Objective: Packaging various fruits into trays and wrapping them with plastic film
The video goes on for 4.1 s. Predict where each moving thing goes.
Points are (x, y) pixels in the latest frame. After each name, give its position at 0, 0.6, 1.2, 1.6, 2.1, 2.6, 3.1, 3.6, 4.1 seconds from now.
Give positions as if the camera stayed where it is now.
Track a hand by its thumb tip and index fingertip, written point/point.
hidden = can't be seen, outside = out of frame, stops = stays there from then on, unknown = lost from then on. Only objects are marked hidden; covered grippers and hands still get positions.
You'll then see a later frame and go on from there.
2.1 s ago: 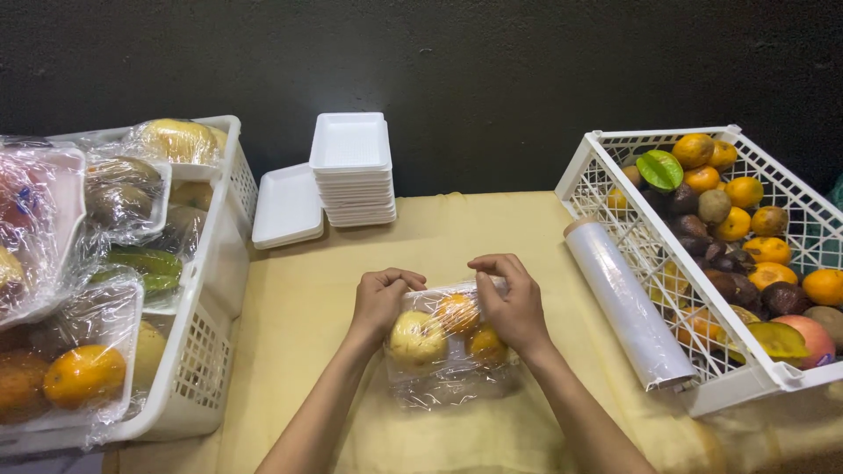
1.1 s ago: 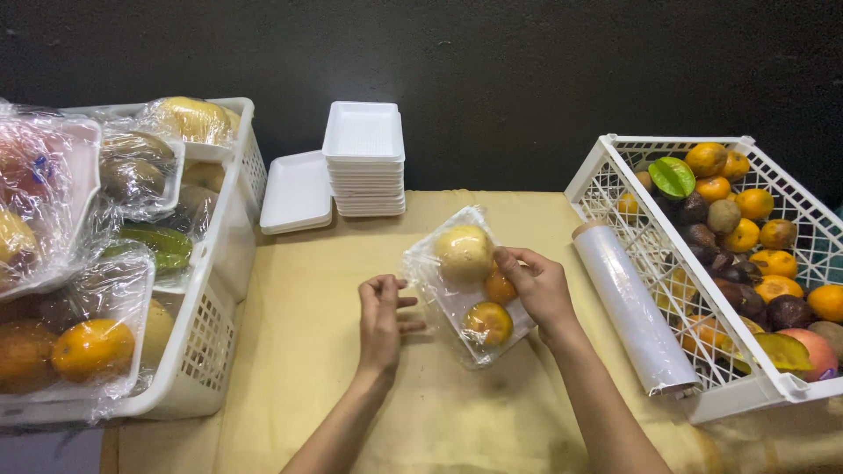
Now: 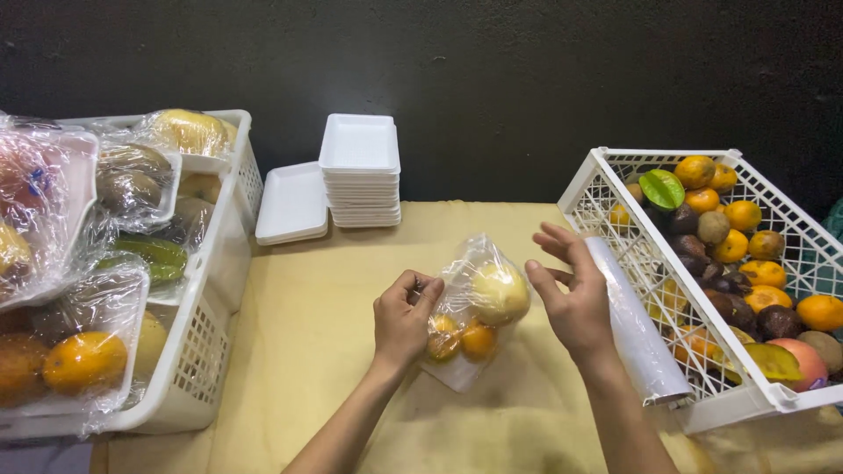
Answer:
film-wrapped tray with pear and two oranges: (472, 320) (464, 358) (463, 354) (461, 357) (462, 359) (461, 362) (456, 345) (452, 332) (416, 323)
left hand: (443, 280)/(438, 291) (461, 310)/(454, 312) (443, 304)/(436, 309) (432, 310)/(448, 307) (423, 311)/(441, 319) (432, 375)/(432, 327) (419, 333)/(415, 316) (404, 330)/(406, 305) (385, 321)/(370, 295)
right hand: (523, 265)/(543, 225) (492, 282)/(486, 294) (499, 282)/(488, 290) (497, 299)/(490, 292) (516, 315)/(505, 320) (519, 308)/(502, 311) (533, 309)/(490, 300) (527, 312)/(479, 308) (500, 305)/(455, 301)

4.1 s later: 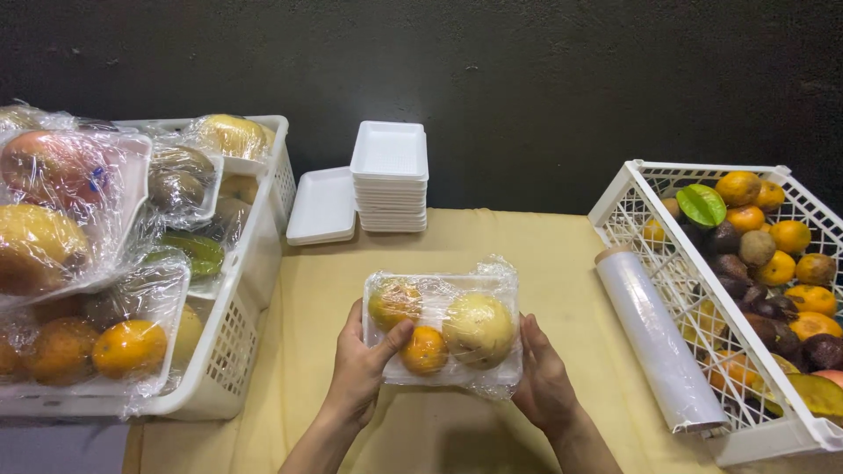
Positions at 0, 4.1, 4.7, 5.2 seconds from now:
film-wrapped tray with pear and two oranges: (441, 328) (152, 74) stops

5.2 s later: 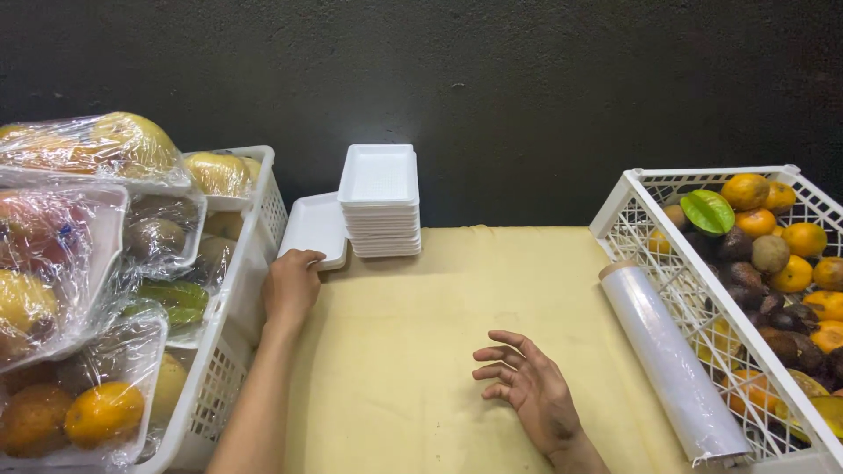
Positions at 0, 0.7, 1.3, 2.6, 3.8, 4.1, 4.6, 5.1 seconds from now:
white foam tray: (315, 228) (306, 231) (293, 274) (467, 336) stops
left hand: (311, 265)/(323, 259) (300, 261)/(315, 247) (285, 315)/(303, 298) (405, 341)/(421, 327) (410, 338)/(416, 313) (413, 336)/(418, 313) stops
right hand: (527, 344)/(489, 337) (529, 346)/(490, 337) (527, 346)/(491, 338) (522, 333)/(526, 308) (562, 312)/(561, 298) (667, 383)/(657, 362) (787, 164)/(780, 154) (704, 229)/(712, 197)

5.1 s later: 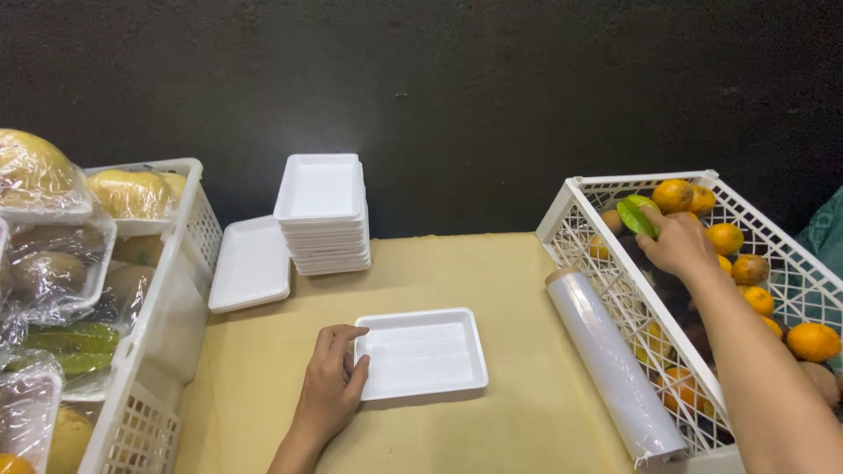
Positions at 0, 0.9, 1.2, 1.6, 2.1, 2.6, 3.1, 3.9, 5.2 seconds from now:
green star fruit: (637, 216) (595, 186) (553, 253) (476, 312) (402, 333) (380, 353) (376, 352) (382, 356) (379, 359)
left hand: (362, 361)/(367, 338) (356, 364)/(357, 335) (424, 400)/(438, 375) (451, 347)/(444, 320) (383, 339)/(379, 326) (359, 357)/(365, 336) (357, 360)/(360, 342) (360, 355)/(361, 337) (358, 357)/(361, 344)
right hand: (638, 238)/(643, 207) (625, 194)/(634, 158) (583, 275)/(591, 223) (487, 346)/(493, 314) (425, 347)/(426, 314) (390, 360)/(393, 335) (388, 357)/(387, 336) (392, 354)/(391, 335) (395, 361)/(390, 341)

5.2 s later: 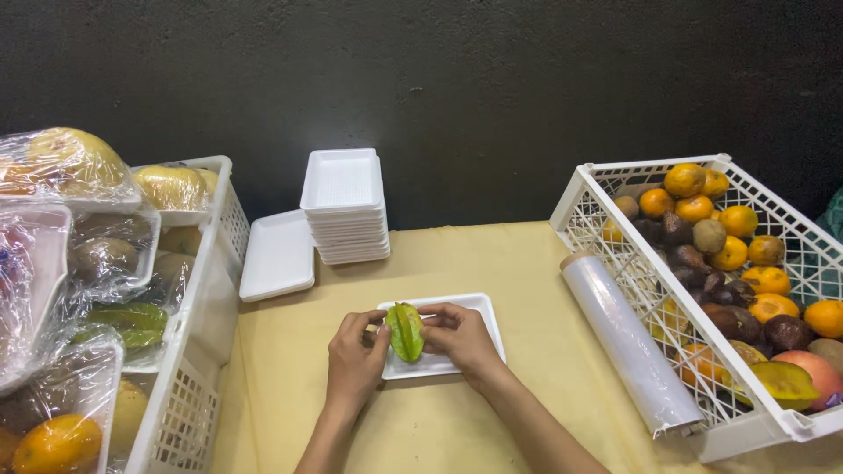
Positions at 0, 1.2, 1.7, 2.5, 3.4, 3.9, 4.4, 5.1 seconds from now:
orange tangerine: (684, 180) (684, 180) (684, 180) (692, 167) (572, 214) (495, 264) (449, 303) (438, 314)
left hand: (386, 327)/(387, 316) (396, 333)/(393, 314) (507, 289)/(513, 275) (586, 260)/(587, 253) (556, 268)/(523, 209) (489, 280)/(475, 238) (430, 315)/(424, 287) (427, 333)/(426, 298)
right hand: (420, 330)/(414, 312) (740, 185)/(741, 176) (724, 185)/(730, 174) (670, 181)/(702, 153) (568, 250)/(565, 187) (483, 299)/(513, 233) (441, 329)/(446, 276) (434, 337)/(440, 292)

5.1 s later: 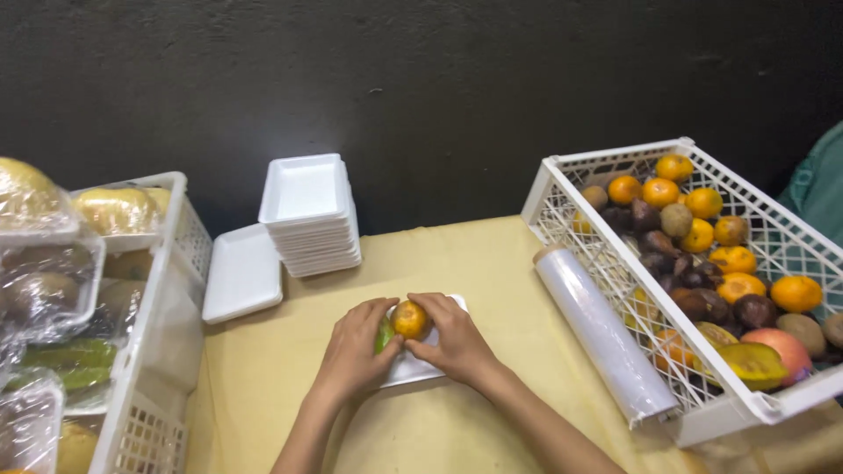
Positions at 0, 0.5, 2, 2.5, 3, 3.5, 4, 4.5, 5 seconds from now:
greenish-orange tangerine: (584, 222) hidden hidden (620, 210) (475, 309) (443, 347) stops
roll of plastic film: (603, 333) (603, 333) (603, 333) (603, 333) (603, 333) (603, 333) (603, 333) (603, 333) (573, 340)
left hand: (400, 340)/(397, 303) (401, 335)/(397, 296) (509, 279)/(510, 257) (554, 275)/(547, 229) (466, 320)/(464, 287) (425, 348)/(429, 318) (425, 352)/(428, 325) (431, 348)/(433, 323) (440, 343)/(439, 315)
right hand: (407, 343)/(410, 296) (569, 275)/(580, 218) (601, 227)/(589, 219) (627, 242)/(613, 183) (474, 332)/(475, 287) (447, 371)/(438, 330) (450, 373)/(441, 327) (577, 327)/(588, 299) (561, 334)/(572, 298)

